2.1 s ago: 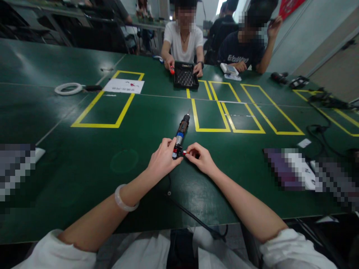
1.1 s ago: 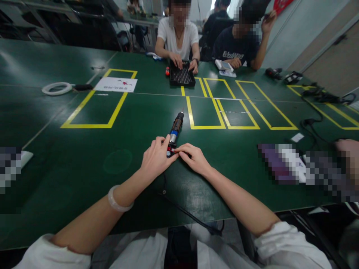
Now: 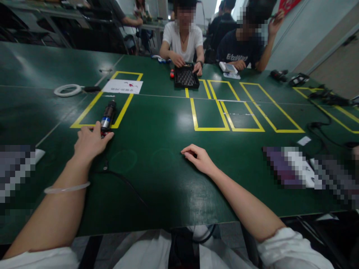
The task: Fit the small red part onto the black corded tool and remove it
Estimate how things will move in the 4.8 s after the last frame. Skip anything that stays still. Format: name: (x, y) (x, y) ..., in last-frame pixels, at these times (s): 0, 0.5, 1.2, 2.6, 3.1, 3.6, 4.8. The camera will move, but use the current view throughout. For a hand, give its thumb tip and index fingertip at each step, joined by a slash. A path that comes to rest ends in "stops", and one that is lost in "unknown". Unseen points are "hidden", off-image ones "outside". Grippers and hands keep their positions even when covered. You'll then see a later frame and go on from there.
black corded electric screwdriver with blue band: (107, 120) (100, 119) (102, 120) (102, 120) (101, 119) (119, 122) (177, 137)
small red part: (105, 134) (101, 133) (175, 146) (180, 154) (181, 154) (181, 152) (177, 153)
left hand: (114, 132)/(101, 125) (110, 133)/(100, 132) (174, 145)/(178, 142) (182, 159)/(180, 154) (118, 133)/(100, 123) (130, 138)/(119, 128) (177, 161)/(175, 140)

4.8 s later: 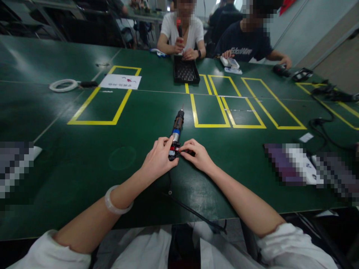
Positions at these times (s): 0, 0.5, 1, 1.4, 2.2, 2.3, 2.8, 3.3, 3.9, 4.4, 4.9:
black corded electric screwdriver with blue band: (177, 133) (176, 132) (142, 123) (101, 118) (84, 118) stops
small red part: (177, 149) (174, 148) (138, 139) (97, 133) (80, 130) (82, 125) (131, 140) (179, 154) stops
left hand: (176, 158)/(175, 137) (177, 151)/(173, 133) (145, 139)/(135, 124) (108, 131)/(91, 121) (91, 129)/(83, 128) (92, 125)/(82, 123) (180, 153)/(183, 143) (178, 149)/(179, 153) (180, 155)/(179, 152) (180, 155)/(179, 152) (179, 157)/(179, 154)

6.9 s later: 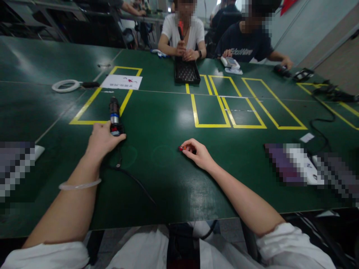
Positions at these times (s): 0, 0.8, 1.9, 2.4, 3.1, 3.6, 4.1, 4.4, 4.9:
black corded electric screwdriver with blue band: (114, 116) (178, 133) (162, 125) (104, 113) (95, 114) stops
small red part: (182, 149) (181, 150) (158, 142) (101, 129) (90, 125) (174, 144) (183, 150) stops
left hand: (130, 134)/(119, 126) (181, 157)/(177, 137) (163, 143)/(158, 127) (110, 126)/(98, 119) (98, 125)/(87, 124) (175, 142)/(176, 139) (184, 149)/(181, 150) (184, 152)/(181, 149) (184, 153)/(182, 149)

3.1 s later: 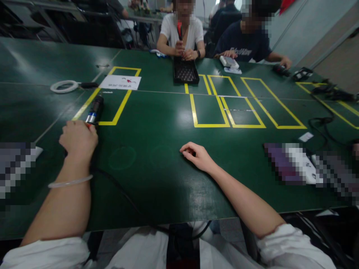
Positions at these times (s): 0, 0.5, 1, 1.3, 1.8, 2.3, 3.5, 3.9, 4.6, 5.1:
black corded electric screwdriver with blue band: (93, 114) (94, 116) (94, 116) (94, 116) (94, 116) (94, 116) (126, 116) (170, 129) (177, 133) (176, 131)
small red part: (89, 126) (173, 145) (182, 150) (183, 149) (182, 150) (182, 150) (181, 149) (183, 147) (180, 151) (174, 149)
left hand: (96, 126)/(85, 125) (173, 142)/(175, 140) (182, 149)/(180, 150) (183, 153)/(180, 149) (182, 153)/(181, 150) (182, 154)/(181, 150) (137, 135)/(126, 123) (174, 152)/(170, 132) (182, 157)/(178, 137) (177, 151)/(174, 134)

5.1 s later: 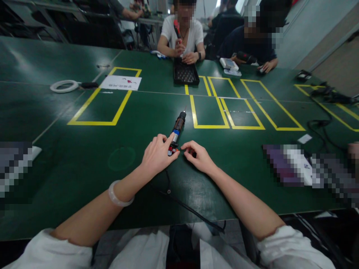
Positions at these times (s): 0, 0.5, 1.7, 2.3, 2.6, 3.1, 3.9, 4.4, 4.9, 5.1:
black corded electric screwdriver with blue band: (176, 132) (123, 116) (93, 115) (93, 115) (93, 115) (93, 115) (93, 115) (105, 115) (114, 115) (139, 117)
small red part: (174, 149) (121, 132) (90, 125) (175, 151) (180, 154) (182, 151) (181, 153) (181, 153) (181, 151) (182, 150)
left hand: (177, 152)/(174, 134) (128, 130)/(118, 120) (98, 125)/(88, 129) (177, 149)/(180, 141) (180, 147)/(184, 146) (183, 154)/(181, 152) (167, 142)/(169, 136) unknown

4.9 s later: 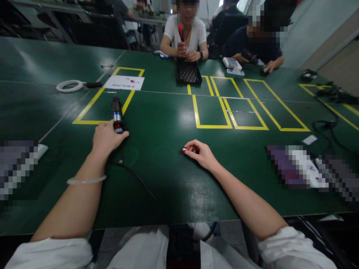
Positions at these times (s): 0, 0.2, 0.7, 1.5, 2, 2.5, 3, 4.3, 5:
black corded electric screwdriver with blue band: (118, 114) (142, 117) (182, 134) (182, 134) (181, 132) (133, 116) (93, 115) stops
small red part: (184, 150) (185, 149) (184, 150) (182, 152) (178, 150) (128, 131) (92, 129) (181, 151) (184, 151)
left hand: (130, 132)/(117, 124) (150, 137)/(140, 124) (183, 158)/(180, 139) (183, 156)/(180, 138) (180, 152)/(178, 135) (136, 130)/(127, 119) (104, 128)/(88, 120) (183, 151)/(184, 145) (185, 153)/(183, 152)

